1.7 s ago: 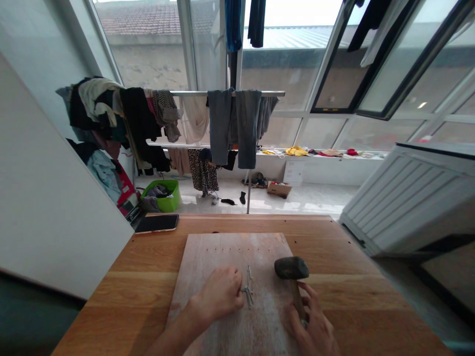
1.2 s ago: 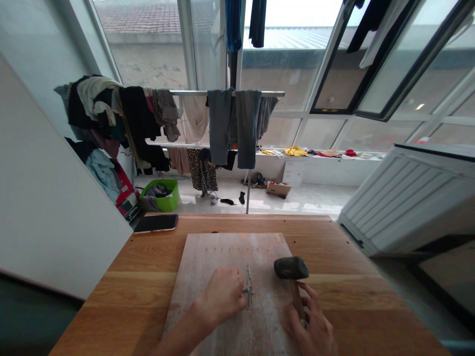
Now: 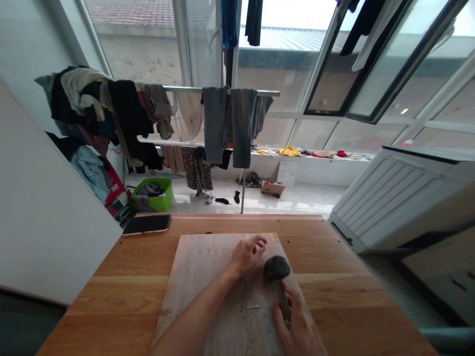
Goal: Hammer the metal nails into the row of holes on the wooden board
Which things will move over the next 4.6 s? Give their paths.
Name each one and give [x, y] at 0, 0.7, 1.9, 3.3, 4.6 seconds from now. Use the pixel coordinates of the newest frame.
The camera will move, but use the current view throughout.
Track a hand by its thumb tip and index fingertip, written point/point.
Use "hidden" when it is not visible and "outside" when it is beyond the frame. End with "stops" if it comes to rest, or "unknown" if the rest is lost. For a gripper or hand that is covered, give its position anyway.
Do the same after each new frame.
black-headed mallet: [281, 287] [281, 287] [290, 267] [280, 262] [279, 262]
right hand: [280, 304]/[279, 287] [278, 304]/[279, 287] [289, 265]/[282, 267] [277, 265]/[272, 270] [277, 267]/[272, 271]

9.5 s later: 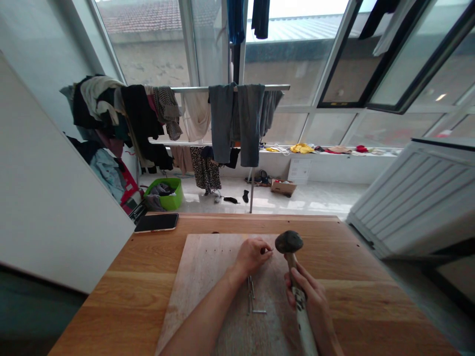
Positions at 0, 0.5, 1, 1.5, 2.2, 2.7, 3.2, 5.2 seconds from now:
black-headed mallet: [292, 265] [293, 266] [291, 265] [293, 266] [292, 266] [288, 266] [287, 265] [276, 266]
metal nail: hidden hidden hidden [250, 247] [256, 248] [257, 249] stops
left hand: [271, 255]/[274, 253] [265, 249]/[265, 248] [256, 276]/[253, 277] [251, 252]/[251, 252] [259, 249]/[262, 248] [260, 250]/[264, 245] [261, 252]/[263, 251] [257, 253]/[261, 254]
right hand: [291, 269]/[286, 275] [292, 268]/[286, 265] [291, 268]/[284, 265] [291, 267]/[284, 266] [290, 268]/[285, 271] [287, 269]/[279, 267] [286, 269]/[279, 267] [274, 273]/[269, 274]

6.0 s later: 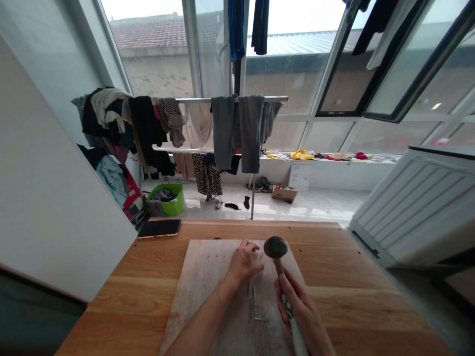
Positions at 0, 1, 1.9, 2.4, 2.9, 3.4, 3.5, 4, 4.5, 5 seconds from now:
black-headed mallet: [281, 271] [287, 269] [285, 270] [269, 266] [266, 270] [264, 273] [264, 273] [264, 273] [265, 272] [271, 270]
metal nail: hidden [242, 252] [247, 256] [249, 257] stops
left hand: [262, 263]/[261, 251] [247, 255]/[247, 255] [248, 259]/[252, 257] [250, 260]/[253, 257] [249, 260]/[253, 259] [249, 260]/[253, 259] [249, 260]/[253, 260] [249, 260]/[251, 262] [248, 260]/[253, 258] [252, 261]/[252, 251]
right hand: [280, 276]/[273, 269] [285, 274]/[278, 279] [284, 275]/[276, 266] [266, 269]/[262, 277] [265, 275]/[258, 281] [261, 276]/[257, 286] [261, 276]/[258, 289] [261, 277]/[255, 276] [263, 277]/[255, 273] [268, 273]/[261, 272]

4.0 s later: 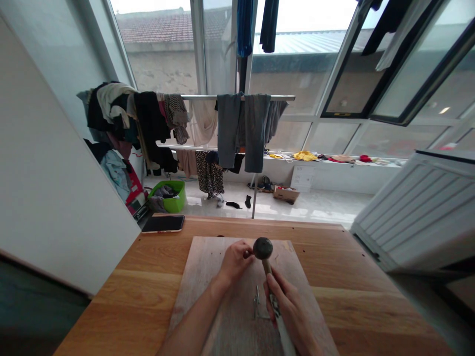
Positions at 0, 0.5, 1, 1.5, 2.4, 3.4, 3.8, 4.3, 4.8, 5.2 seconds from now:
black-headed mallet: [268, 271] [269, 270] [275, 269] [275, 269] [276, 269] [268, 266] [260, 266] [257, 268] stops
metal nail: hidden hidden hidden hidden [251, 280] [240, 254] stops
left hand: [252, 258]/[254, 260] [251, 257]/[256, 256] [255, 259]/[255, 249] [260, 324]/[256, 295] [254, 288]/[259, 282] [244, 256]/[246, 257] stops
right hand: [266, 275]/[258, 274] [268, 274]/[258, 270] [273, 272]/[265, 270] [275, 271]/[265, 268] [274, 271]/[268, 279] [267, 268]/[262, 278] [258, 270]/[252, 270] [256, 272]/[253, 276] stops

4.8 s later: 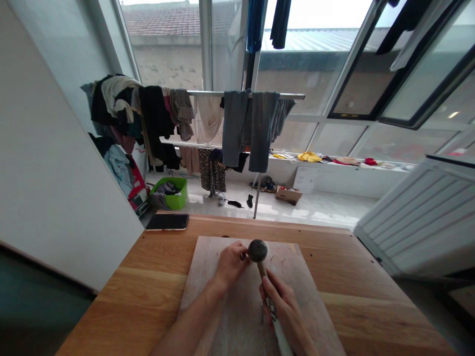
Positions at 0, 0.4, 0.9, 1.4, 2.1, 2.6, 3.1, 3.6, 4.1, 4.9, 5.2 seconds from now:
black-headed mallet: [263, 273] [263, 274] [263, 274] [264, 274] [277, 270] [283, 270] [282, 270] [282, 269] [277, 271] [255, 268] [253, 270]
left hand: [250, 258]/[251, 262] [250, 257]/[250, 261] [248, 259]/[250, 263] [250, 257]/[250, 262] [250, 268]/[247, 267] [260, 309]/[260, 318] [239, 264]/[240, 264] [237, 257]/[241, 258] [239, 258]/[240, 256] [239, 256]/[241, 259] [238, 257]/[241, 259]
right hand: [263, 277]/[257, 280] [263, 277]/[257, 279] [264, 278]/[257, 277] [264, 278]/[257, 280] [277, 273]/[266, 276] [282, 274]/[273, 282] [281, 273]/[271, 275] [280, 273]/[269, 273] [276, 274]/[266, 273] [254, 271]/[251, 281] [252, 272]/[249, 282]

